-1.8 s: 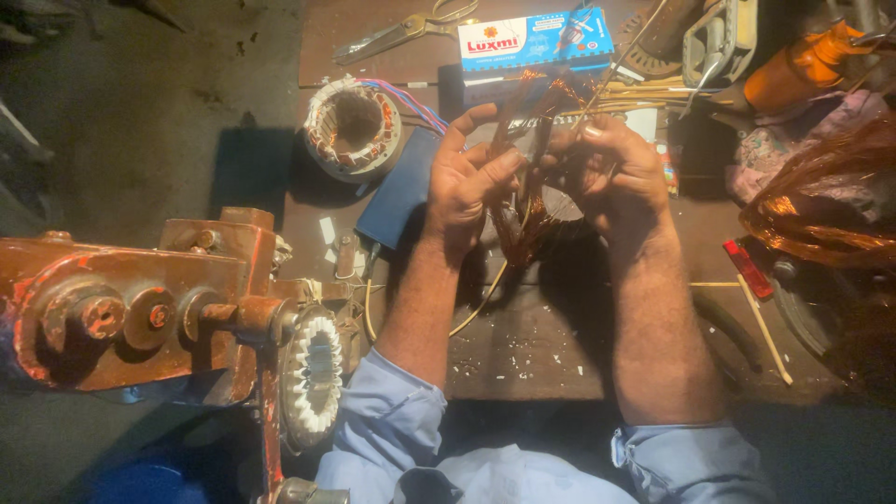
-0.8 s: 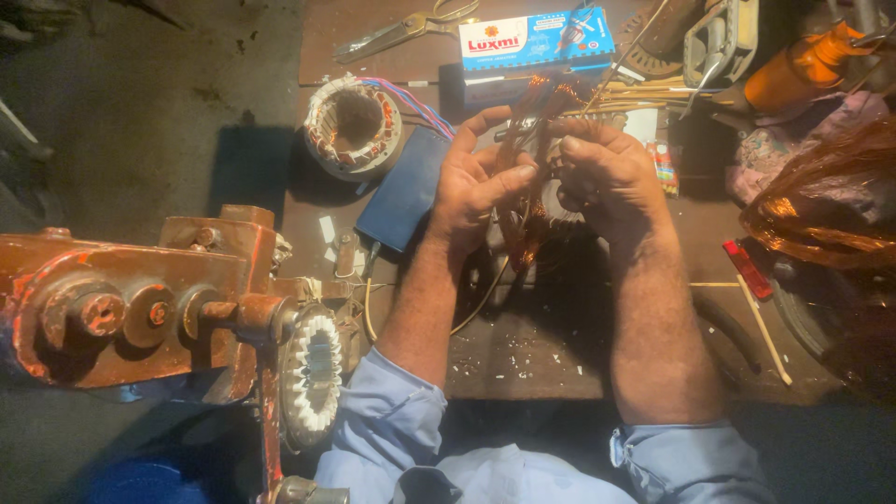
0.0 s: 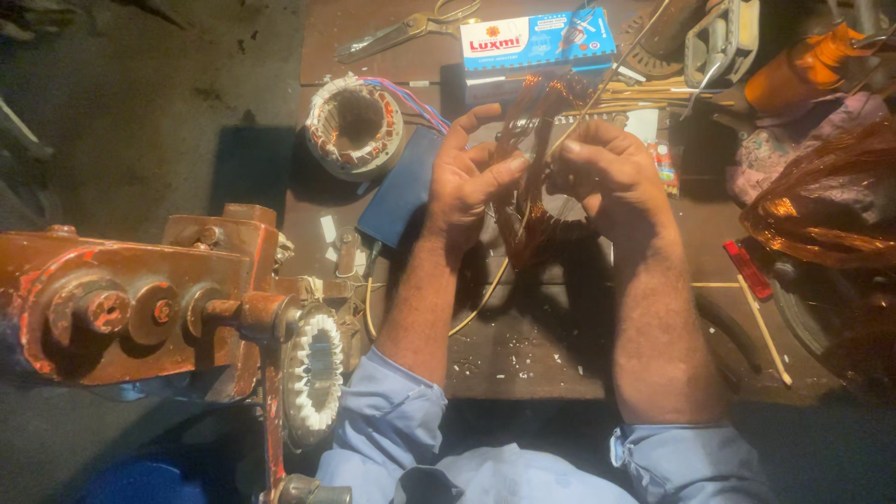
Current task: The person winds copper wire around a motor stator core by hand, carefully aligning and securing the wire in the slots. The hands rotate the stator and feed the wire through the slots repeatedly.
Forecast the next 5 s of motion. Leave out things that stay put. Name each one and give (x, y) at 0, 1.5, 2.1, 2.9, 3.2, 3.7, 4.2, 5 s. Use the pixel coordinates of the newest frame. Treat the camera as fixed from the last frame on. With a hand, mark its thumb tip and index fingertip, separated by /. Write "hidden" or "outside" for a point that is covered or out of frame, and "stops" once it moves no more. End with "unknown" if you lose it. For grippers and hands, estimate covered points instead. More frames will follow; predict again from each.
left hand: (519, 164)/(499, 108) (528, 161)/(515, 116) (522, 155)/(529, 156) (517, 168)/(519, 131) (520, 168)/(514, 122) (508, 157)/(492, 114) (513, 171)/(496, 110) (502, 157)/(484, 102)
right hand: (574, 145)/(566, 147) (557, 150)/(549, 139) (569, 147)/(569, 149) (566, 161)/(569, 152) (561, 163)/(556, 154) (561, 171)/(561, 160) (574, 168)/(574, 160) (568, 184)/(570, 168)

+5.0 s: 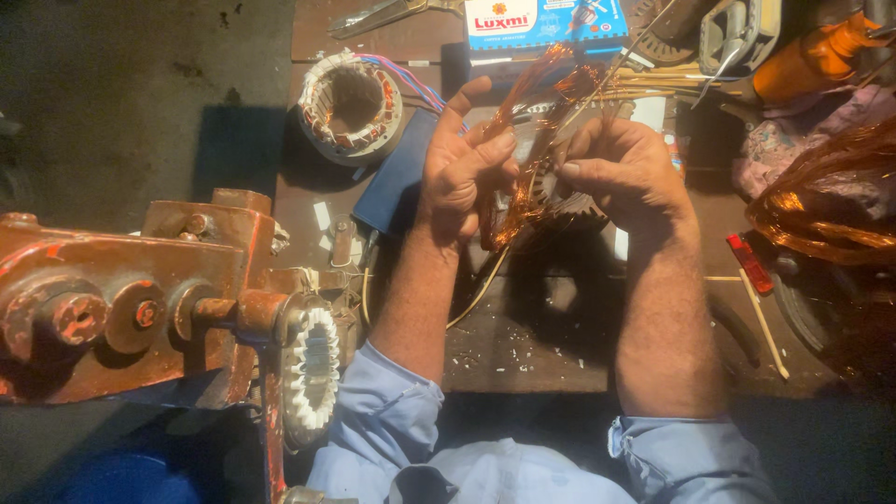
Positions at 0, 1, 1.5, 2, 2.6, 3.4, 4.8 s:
right hand: (574, 171)/(575, 154) (583, 149)/(592, 148) (578, 128)/(556, 115) (581, 136)/(576, 130) (554, 136)/(544, 131) (562, 150)/(555, 146) (570, 137)/(548, 120)

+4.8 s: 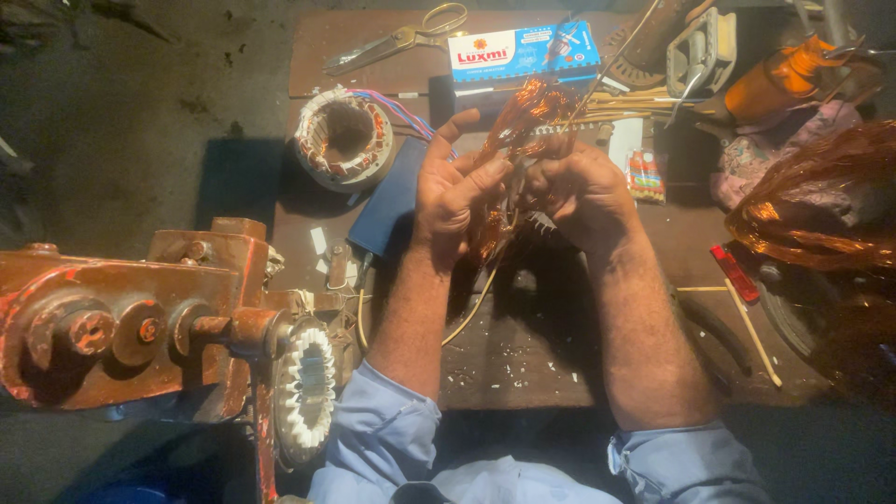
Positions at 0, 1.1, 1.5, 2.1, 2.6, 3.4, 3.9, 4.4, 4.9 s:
left hand: (498, 164)/(476, 113) (501, 168)/(477, 112) (511, 176)/(485, 114) (495, 160)/(479, 116) (497, 162)/(479, 115) (490, 159)/(468, 114) (493, 159)/(474, 115) stops
right hand: (554, 158)/(533, 143) (553, 164)/(539, 148) (538, 166)/(532, 158) (555, 176)/(563, 167) (556, 162)/(545, 145) (560, 169)/(557, 154) (568, 158)/(550, 148) (574, 153)/(564, 151) (568, 159)/(572, 158)

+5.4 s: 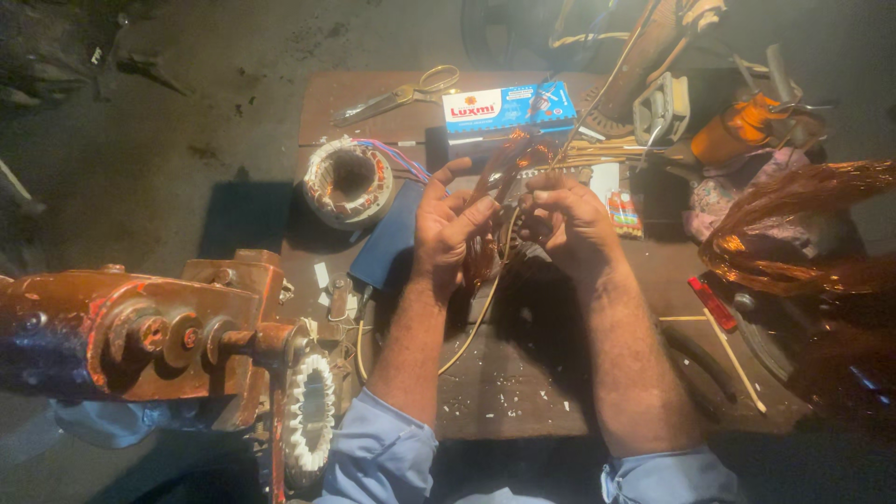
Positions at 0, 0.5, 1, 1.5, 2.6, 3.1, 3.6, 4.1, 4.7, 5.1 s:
copper wire coil bundle: (498, 202) (496, 202) (498, 203) (498, 208) (505, 213) (503, 214) (508, 218) (502, 220) (509, 221) (509, 232)
left hand: (487, 203)/(467, 163) (483, 201)/(463, 162) (489, 207)/(471, 165) (491, 208)/(475, 168) (488, 200)/(496, 205) (480, 208)/(495, 206) (498, 217)/(509, 215) (487, 203)/(501, 210) (498, 211)/(508, 212) (489, 203)/(513, 207)

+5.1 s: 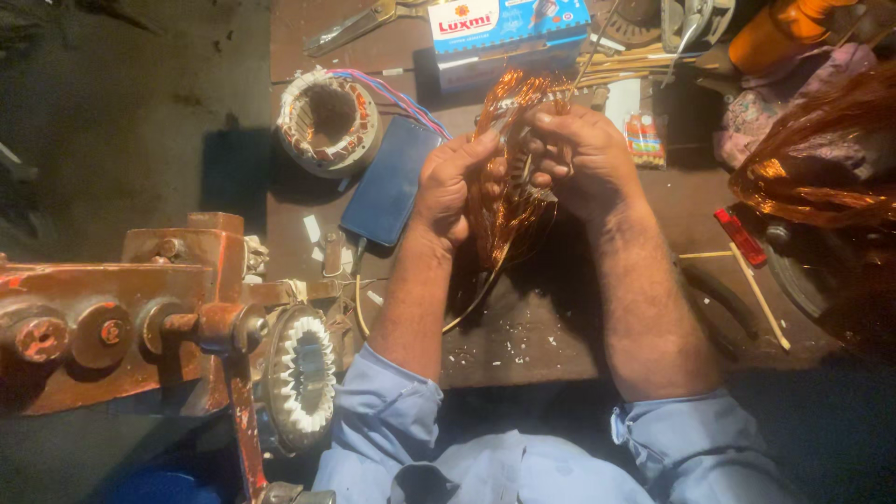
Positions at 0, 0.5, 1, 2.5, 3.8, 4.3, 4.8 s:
copper wire coil bundle: (512, 168) (509, 162) (502, 158) (503, 153) (501, 151) (502, 191) (488, 242)
left hand: (487, 136)/(516, 138) (483, 132)/(497, 132) (484, 140)/(488, 106) (494, 150)/(486, 97) (490, 145)/(472, 93) (488, 192)/(469, 144) (477, 247)/(453, 192)
right hand: (547, 114)/(534, 119) (560, 106)/(539, 108) (533, 119)/(520, 117) (551, 111)/(538, 109) (522, 132)/(512, 121) (532, 165)/(518, 160) (532, 222)/(513, 209)

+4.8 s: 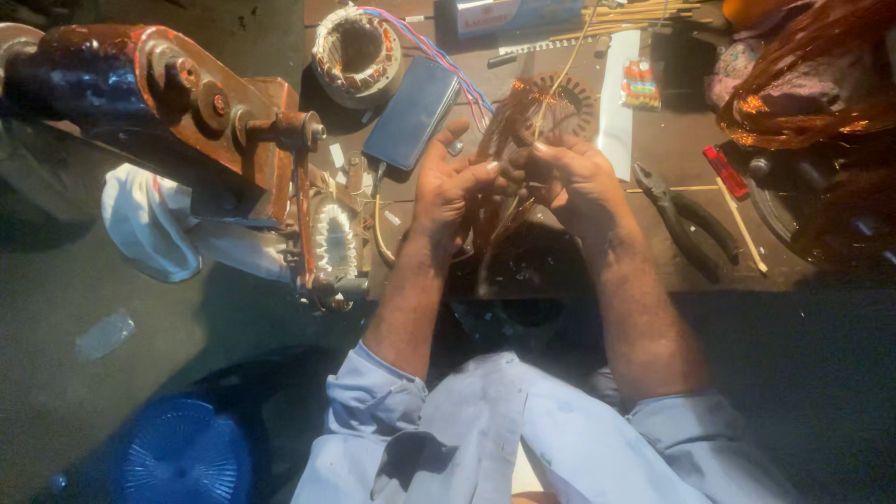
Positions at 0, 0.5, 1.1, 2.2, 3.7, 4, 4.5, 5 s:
copper wire coil bundle: (501, 165) (505, 117) (475, 82) (514, 85) stops
left hand: (492, 165)/(472, 123) (497, 98)/(469, 63) (472, 75)/(438, 37) (502, 69)/(487, 40) (500, 74)/(491, 36) (504, 74)/(493, 37) (508, 74)/(492, 34) (512, 86)/(490, 24)
right hand: (541, 144)/(525, 136) (539, 92)/(527, 85) (515, 67)/(503, 61) (546, 55)/(533, 55) (546, 66)/(538, 64) (543, 66)/(536, 64) (543, 69)/(536, 70) (543, 65)/(535, 72)

